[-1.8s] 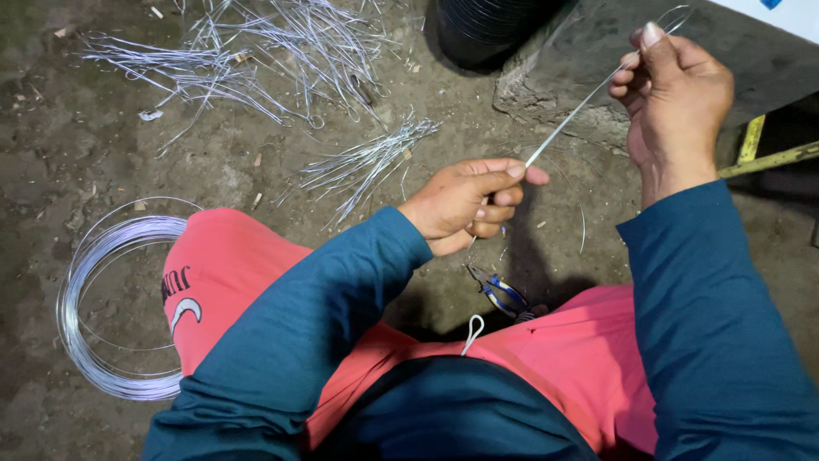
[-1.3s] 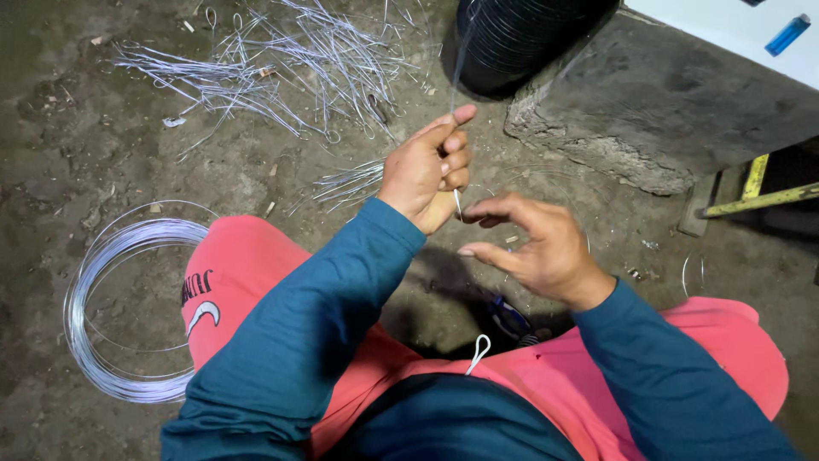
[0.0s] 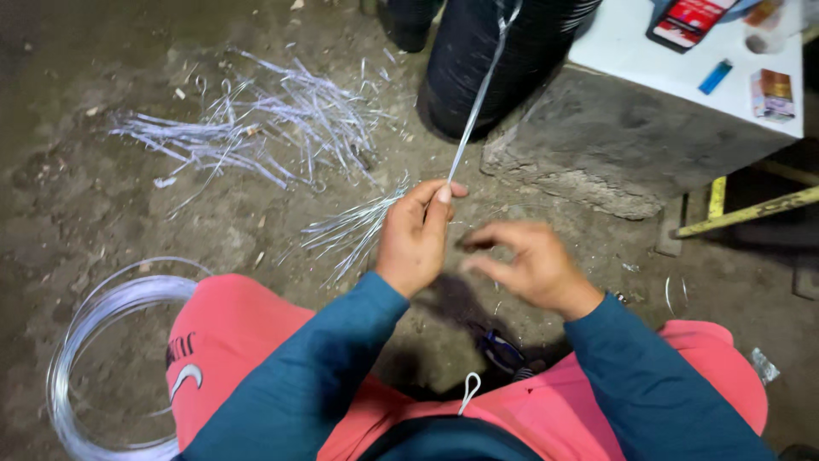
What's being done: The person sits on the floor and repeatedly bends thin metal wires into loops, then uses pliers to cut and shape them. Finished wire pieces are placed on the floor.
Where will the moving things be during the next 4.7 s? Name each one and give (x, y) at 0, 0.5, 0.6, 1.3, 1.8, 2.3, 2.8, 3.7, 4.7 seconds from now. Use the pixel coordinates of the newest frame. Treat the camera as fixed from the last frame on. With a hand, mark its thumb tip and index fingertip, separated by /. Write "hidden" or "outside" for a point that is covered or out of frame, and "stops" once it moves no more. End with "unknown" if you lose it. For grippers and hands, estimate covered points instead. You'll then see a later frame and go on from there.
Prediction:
looped bundle of thin wires: (471, 122) (549, 171) (547, 175) (554, 200) (530, 197) (483, 222) (491, 220) (489, 235) (479, 236)
left hand: (450, 186)/(464, 191) (463, 231)/(473, 225) (456, 234)/(468, 228) (448, 255)/(451, 272) (437, 239)/(446, 246) (500, 236)/(495, 212) (473, 245)/(492, 217) (487, 240)/(488, 226) (474, 240)/(473, 232)
right hand: (470, 258)/(469, 235) (635, 120)/(612, 114) (635, 123)/(612, 120) (637, 147)/(628, 145) (610, 152)/(609, 155) (504, 204)/(510, 212) (508, 220)/(511, 230) (531, 227)/(520, 232) (494, 257)/(494, 246)

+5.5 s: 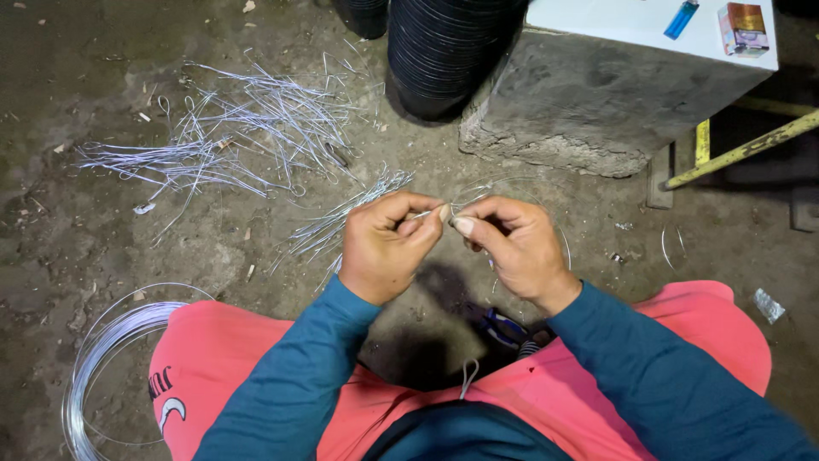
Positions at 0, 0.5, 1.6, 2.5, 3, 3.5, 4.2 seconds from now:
looped bundle of thin wires: (448, 211) (458, 243) (464, 248) (449, 211) (463, 248) (457, 232) (463, 242)
left hand: (443, 215)/(441, 210) (449, 252)/(454, 252) (458, 256)/(455, 256) (443, 223)/(439, 215) (454, 255)/(453, 251) (445, 241)/(448, 233) (455, 253)/(453, 244)
right hand: (463, 224)/(459, 226) (478, 228)/(477, 231) (479, 234)/(475, 236) (465, 228)/(469, 220) (470, 237)/(470, 241) (475, 239)/(474, 220) (478, 246)/(478, 237)

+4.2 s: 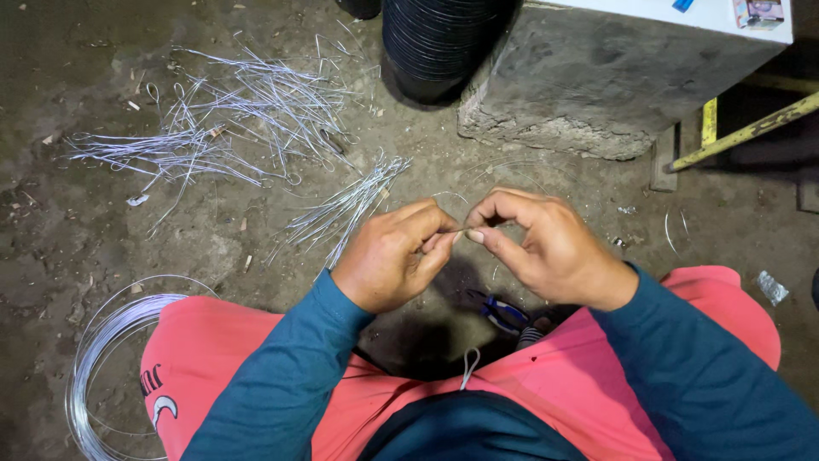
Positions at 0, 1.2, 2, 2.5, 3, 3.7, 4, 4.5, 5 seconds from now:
looped bundle of thin wires: (462, 230) (464, 234) (458, 227) (464, 239) (479, 270) (465, 232) (459, 175) (453, 153) (506, 113)
blue-handled pliers: (499, 311) (499, 311) (499, 311) (499, 311) (499, 311) (499, 311) (499, 311) (499, 311) (473, 284)
left hand: (454, 242)/(452, 233) (461, 239)/(458, 244) (449, 236)/(449, 230) (457, 248)/(455, 239) (465, 280)/(461, 272) (443, 236)/(452, 213) (471, 239)/(459, 195) (447, 226)/(445, 218) (431, 213)/(431, 197)
right hand: (478, 235)/(477, 225) (481, 241)/(478, 231) (490, 238)/(488, 215) (478, 245)/(482, 233) (494, 274)/(499, 270) (499, 246)/(499, 239) (479, 211)/(473, 209) (476, 251)/(491, 253) (495, 310)/(498, 288)

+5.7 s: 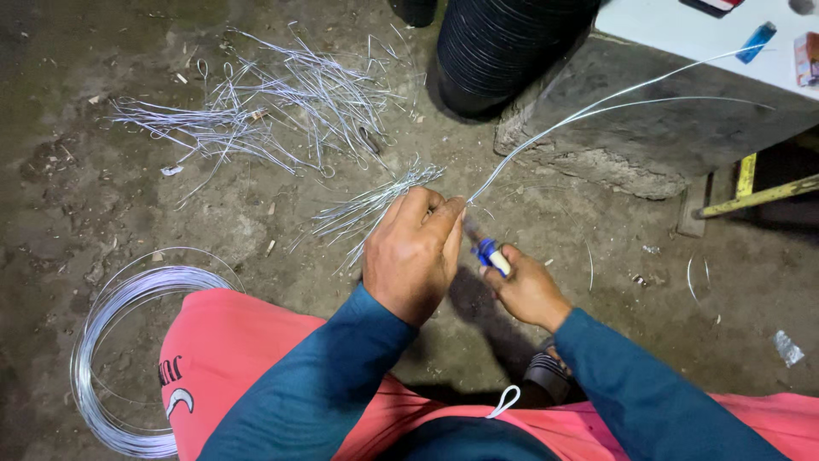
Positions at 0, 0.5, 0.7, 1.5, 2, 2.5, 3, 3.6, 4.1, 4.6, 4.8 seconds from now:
looped bundle of thin wires: (563, 123) (559, 156) (558, 161) (555, 157) (557, 143) (551, 149) (559, 138) (564, 141) (558, 152) (562, 155) (582, 186)
blue-handled pliers: (489, 252) (536, 282) (571, 291) (606, 306) (604, 309) hidden hidden hidden hidden hidden hidden
left hand: (460, 221)/(461, 205) (468, 237)/(470, 216) (468, 240)/(470, 220) (470, 235)/(466, 227) (469, 231)/(469, 224) (469, 228)/(473, 230) (464, 226)/(477, 234) (472, 234)/(486, 244) (477, 241)/(490, 252) (486, 249)/(502, 255) (501, 269)/(517, 272)
right hand: (486, 273)/(494, 272) (501, 288)/(500, 274) (500, 287)/(501, 265) (503, 285)/(509, 280) (498, 289)/(501, 274) (497, 287)/(502, 272) (500, 282)/(504, 265) (502, 283)/(509, 268) (507, 281)/(515, 261) (533, 262)/(560, 279) (551, 245)/(577, 266)

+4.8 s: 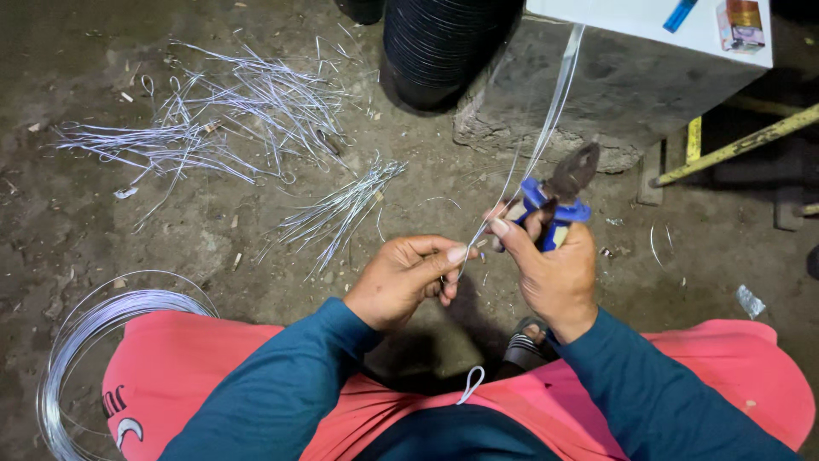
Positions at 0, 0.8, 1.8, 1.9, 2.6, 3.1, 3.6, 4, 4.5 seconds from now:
looped bundle of thin wires: (525, 166) (495, 177) (408, 202) (393, 188) (323, 174) (319, 163) (411, 199) (422, 206) (419, 208)
blue-handled pliers: (555, 202) (516, 225) (440, 276) (442, 279) (430, 326) (428, 343) (479, 235) (474, 238) (471, 238)
left hand: (457, 254)/(475, 256) (457, 257)/(466, 262) (409, 205)/(423, 203) (394, 191)/(408, 185) (274, 122)/(289, 111) (307, 123)/(320, 112) (415, 204)/(423, 202) (422, 215)/(425, 212) (421, 214)/(424, 212)
right hand: (502, 226)/(527, 244) (478, 235)/(484, 220) (439, 286)/(451, 274) (441, 287)/(447, 272) (439, 330)/(448, 321) (435, 349)/(440, 341) (475, 251)/(480, 245) (469, 253)/(472, 244) (467, 254)/(484, 252)

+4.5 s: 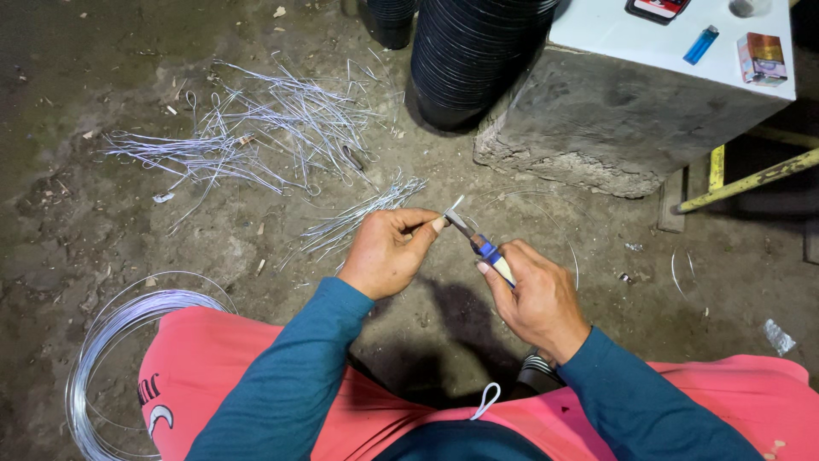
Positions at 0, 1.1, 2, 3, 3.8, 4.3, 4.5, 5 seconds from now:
looped bundle of thin wires: (438, 220) (370, 228) (383, 218) hidden hidden hidden hidden hidden
blue-handled pliers: (486, 250) (497, 273) (484, 311) (493, 336) stops
short curved wire piece: (575, 266) (575, 266) (575, 266) (578, 262) (558, 243) (512, 215) (509, 206) (519, 224)
left hand: (439, 226)/(442, 225) (395, 219)/(403, 205) (390, 254)/(392, 233) (406, 236)/(397, 219) (430, 208)/(430, 204) (464, 218)/(463, 210) (468, 229)/(466, 224) (471, 258)/(462, 219)
right hand: (482, 267)/(499, 266) (506, 293)/(514, 287) (495, 331)/(493, 322) (575, 284)/(579, 286) (558, 246)/(554, 241) (516, 194)/(515, 191) (524, 188)/(523, 192) (537, 195)/(532, 197)

